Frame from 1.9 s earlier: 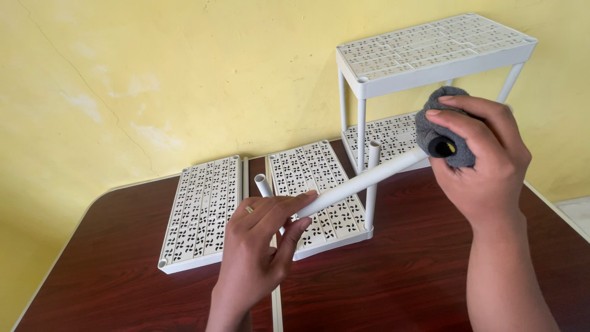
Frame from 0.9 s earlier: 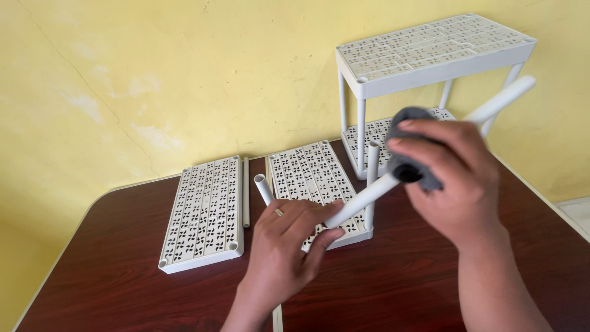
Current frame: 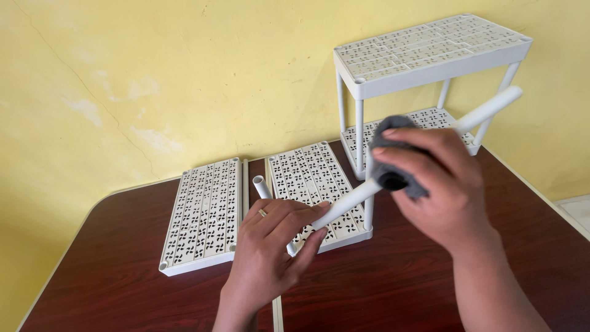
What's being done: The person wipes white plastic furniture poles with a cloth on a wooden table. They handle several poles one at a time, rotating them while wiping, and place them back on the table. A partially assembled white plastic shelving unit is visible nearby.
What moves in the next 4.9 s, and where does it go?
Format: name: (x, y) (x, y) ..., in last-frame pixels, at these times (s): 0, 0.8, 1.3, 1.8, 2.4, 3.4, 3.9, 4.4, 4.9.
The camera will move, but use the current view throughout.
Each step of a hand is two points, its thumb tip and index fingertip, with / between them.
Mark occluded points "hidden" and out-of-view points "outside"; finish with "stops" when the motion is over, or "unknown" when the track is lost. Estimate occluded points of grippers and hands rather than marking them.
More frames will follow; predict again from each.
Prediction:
white plastic pole: (406, 166) (379, 175) (406, 168) (420, 154) (387, 175) (411, 173) (392, 149) (387, 177) (384, 182)
gray cloth: (396, 155) (434, 135) (439, 135) (359, 181) (415, 141) (418, 150) (334, 196) (411, 145) (433, 141)
left hand: (322, 229)/(323, 208) (301, 226)/(291, 212) (292, 219)/(292, 215) (321, 228)/(320, 218) (291, 234)/(287, 231) (315, 226)/(311, 222) (329, 226)/(318, 230) (298, 232)/(296, 238) (285, 233)/(279, 222)
right hand: (372, 161)/(377, 148) (422, 142)/(424, 124) (417, 135)/(426, 125) (354, 189)/(341, 182) (400, 143)/(403, 130) (400, 146)/(398, 142) (326, 209)/(319, 200) (391, 147)/(392, 131) (417, 140)/(414, 132)

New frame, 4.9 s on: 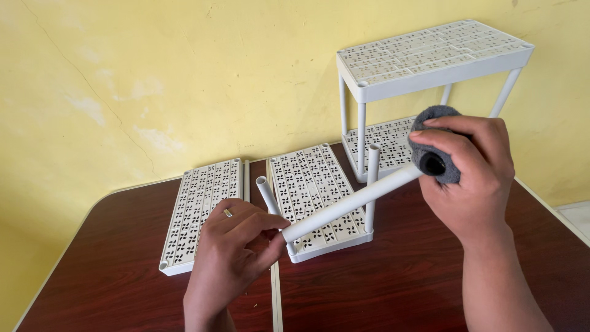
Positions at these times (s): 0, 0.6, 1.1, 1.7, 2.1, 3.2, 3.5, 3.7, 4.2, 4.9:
white plastic pole: (387, 184) (409, 188) (413, 155) (418, 168) (419, 163) (389, 174) (419, 161) (405, 172) (415, 160) (432, 157)
gray cloth: (436, 144) (443, 152) (355, 189) (416, 153) (409, 155) (457, 130) (403, 159) (462, 130) (406, 151) (377, 177)
left hand: (287, 233)/(282, 223) (309, 243)/(298, 242) (325, 230)/(313, 232) (313, 218)/(297, 231) (310, 216)/(290, 228) (283, 212)/(266, 223) (307, 219)/(295, 229) (293, 215)/(281, 223) (309, 218)/(298, 229) (322, 220)/(308, 232)
right hand: (420, 142)/(417, 135) (444, 164)/(425, 146) (354, 199)/(336, 192) (393, 158)/(395, 149) (396, 162)/(395, 155) (434, 131)/(443, 126) (375, 167)/(382, 157) (433, 132)/(447, 123) (390, 160)/(394, 152) (348, 183)/(351, 178)

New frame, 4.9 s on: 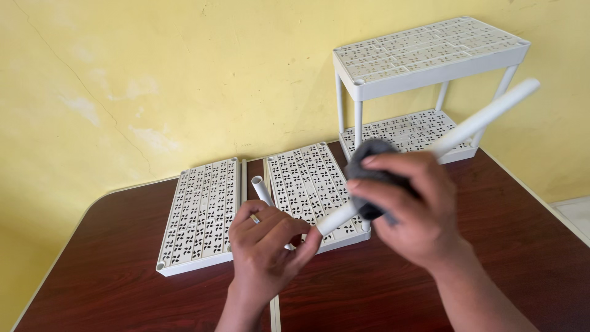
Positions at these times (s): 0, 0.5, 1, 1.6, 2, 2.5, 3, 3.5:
white plastic pole: (427, 157) (408, 171) (420, 160) (445, 140) (386, 172) (394, 178) (377, 180) (412, 159)
gray cloth: (372, 177) (447, 136) (378, 175) (386, 170) (386, 159) (418, 153) (449, 136) (373, 174)
left hand: (319, 221)/(305, 233) (299, 220)/(279, 227) (323, 234)/(306, 239) (337, 245)/(309, 212) (317, 224)/(299, 217) (303, 219)/(299, 219) (297, 221)/(290, 209) (337, 226)/(320, 216)
right hand: (344, 183)/(347, 179) (426, 138)/(437, 128) (347, 181)/(354, 177) (362, 177)/(368, 171) (367, 162)/(369, 152) (387, 155)/(403, 149) (422, 137)/(438, 129) (348, 181)/(353, 175)

